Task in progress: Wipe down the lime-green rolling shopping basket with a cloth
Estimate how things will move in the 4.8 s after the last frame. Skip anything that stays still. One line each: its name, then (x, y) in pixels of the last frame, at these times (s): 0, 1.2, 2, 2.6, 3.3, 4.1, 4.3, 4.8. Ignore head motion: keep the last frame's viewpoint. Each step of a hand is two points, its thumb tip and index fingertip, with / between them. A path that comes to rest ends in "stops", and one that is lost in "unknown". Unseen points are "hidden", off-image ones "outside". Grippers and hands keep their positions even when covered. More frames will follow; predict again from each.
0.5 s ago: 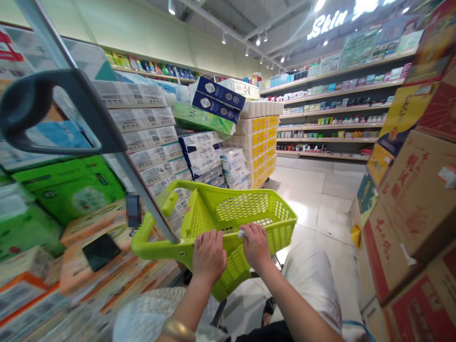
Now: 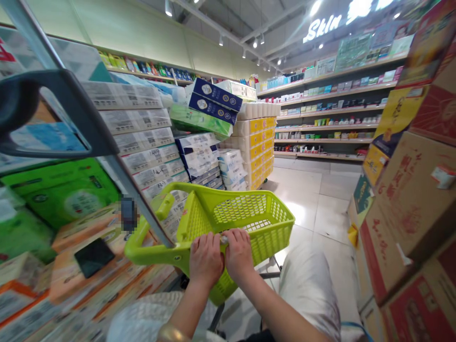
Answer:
small white cloth: (224, 239) (221, 241) (224, 239) (256, 232) (251, 230) (250, 230) (260, 226) (228, 235)
left hand: (217, 249)/(219, 240) (215, 249)/(218, 244) (215, 249)/(218, 240) (216, 250)/(218, 238) (221, 243)/(219, 237) stops
right hand: (231, 243)/(222, 236) (225, 245)/(217, 239) (230, 239)/(223, 238) (262, 233)/(254, 228) (257, 232)/(249, 227) (257, 232)/(248, 227) (265, 228)/(257, 224) (234, 238)/(225, 233)

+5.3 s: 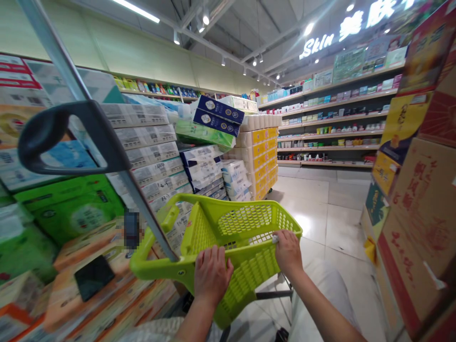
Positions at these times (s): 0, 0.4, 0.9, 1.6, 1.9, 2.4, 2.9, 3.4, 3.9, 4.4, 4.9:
small white cloth: (276, 238) (231, 252) (263, 242) (263, 243) (226, 251) (256, 246) (251, 247) (230, 252) (260, 246) (248, 251) (255, 249)
right hand: (281, 241)/(272, 236) (236, 254)/(227, 250) (268, 244)/(259, 240) (270, 244)/(260, 239) (230, 251)/(222, 250) (262, 247)/(253, 241) (258, 250)/(248, 242) (237, 256)/(228, 248) (265, 248)/(256, 242) (254, 252)/(245, 246) (259, 251)/(251, 244)

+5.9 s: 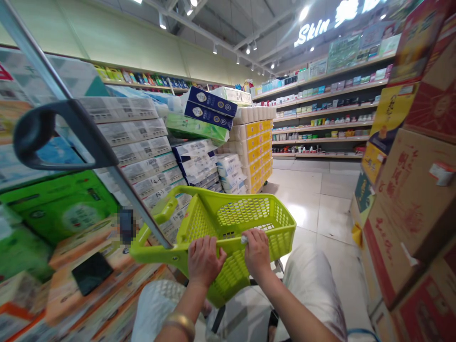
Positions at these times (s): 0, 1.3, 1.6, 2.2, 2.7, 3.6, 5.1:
small white cloth: (244, 239) (246, 236) (250, 237) (251, 239) (276, 235) (252, 241) (273, 247)
left hand: (219, 247)/(216, 243) (218, 242)/(216, 240) (218, 243)/(217, 240) (220, 243)/(219, 241) (222, 244)/(221, 240) (228, 243)/(226, 231) (248, 262)/(249, 242)
right hand: (250, 242)/(241, 235) (253, 238)/(244, 233) (258, 239)/(248, 232) (258, 241)/(249, 235) (279, 237)/(272, 231) (259, 246)/(249, 236) (278, 251)/(270, 240)

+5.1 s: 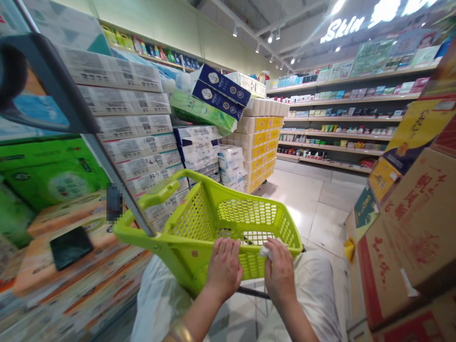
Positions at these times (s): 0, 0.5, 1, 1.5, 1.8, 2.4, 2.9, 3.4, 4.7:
small white cloth: (265, 252) (281, 248) (282, 252) (272, 254) (279, 254) (287, 254) (279, 256) (250, 259) (246, 254)
right hand: (270, 258)/(264, 245) (284, 253)/(280, 242) (285, 255)/(281, 243) (276, 258)/(272, 246) (281, 258)/(278, 246) (290, 258)/(287, 246) (283, 259)/(278, 248) (255, 262)/(249, 250) (249, 257)/(242, 244)

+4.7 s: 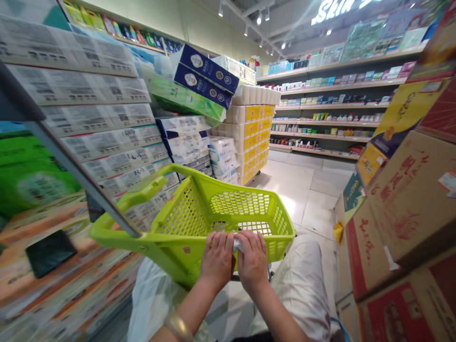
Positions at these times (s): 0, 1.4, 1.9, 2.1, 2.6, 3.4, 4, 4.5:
small white cloth: (238, 245) (251, 243) (236, 245) (251, 244) (244, 244) (235, 245) (255, 243) (276, 239)
right hand: (242, 248)/(234, 236) (256, 246)/(249, 235) (241, 248)/(234, 236) (257, 247)/(250, 235) (249, 248)/(243, 236) (239, 248)/(232, 236) (259, 245)/(252, 234) (280, 242)/(274, 231)

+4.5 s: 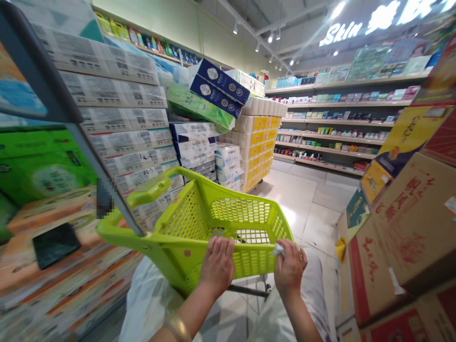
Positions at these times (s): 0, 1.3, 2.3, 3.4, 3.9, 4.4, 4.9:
lime-green rolling shopping basket: (212, 233) (212, 233) (210, 231) (212, 232) (212, 231) (214, 229) (223, 220)
small white cloth: (279, 250) (265, 251) (247, 251) (274, 250) (268, 250) (279, 248) (270, 256)
left hand: (229, 259)/(235, 241) (227, 260)/(233, 243) (229, 257)/(233, 240) (229, 259)/(234, 240) (228, 260)/(234, 241) (229, 258)/(234, 236) (222, 248)/(225, 227)
right hand: (283, 253)/(277, 242) (269, 255)/(263, 243) (253, 255)/(247, 242) (278, 253)/(273, 242) (272, 254)/(266, 242) (282, 250)/(276, 241) (272, 258)/(267, 249)

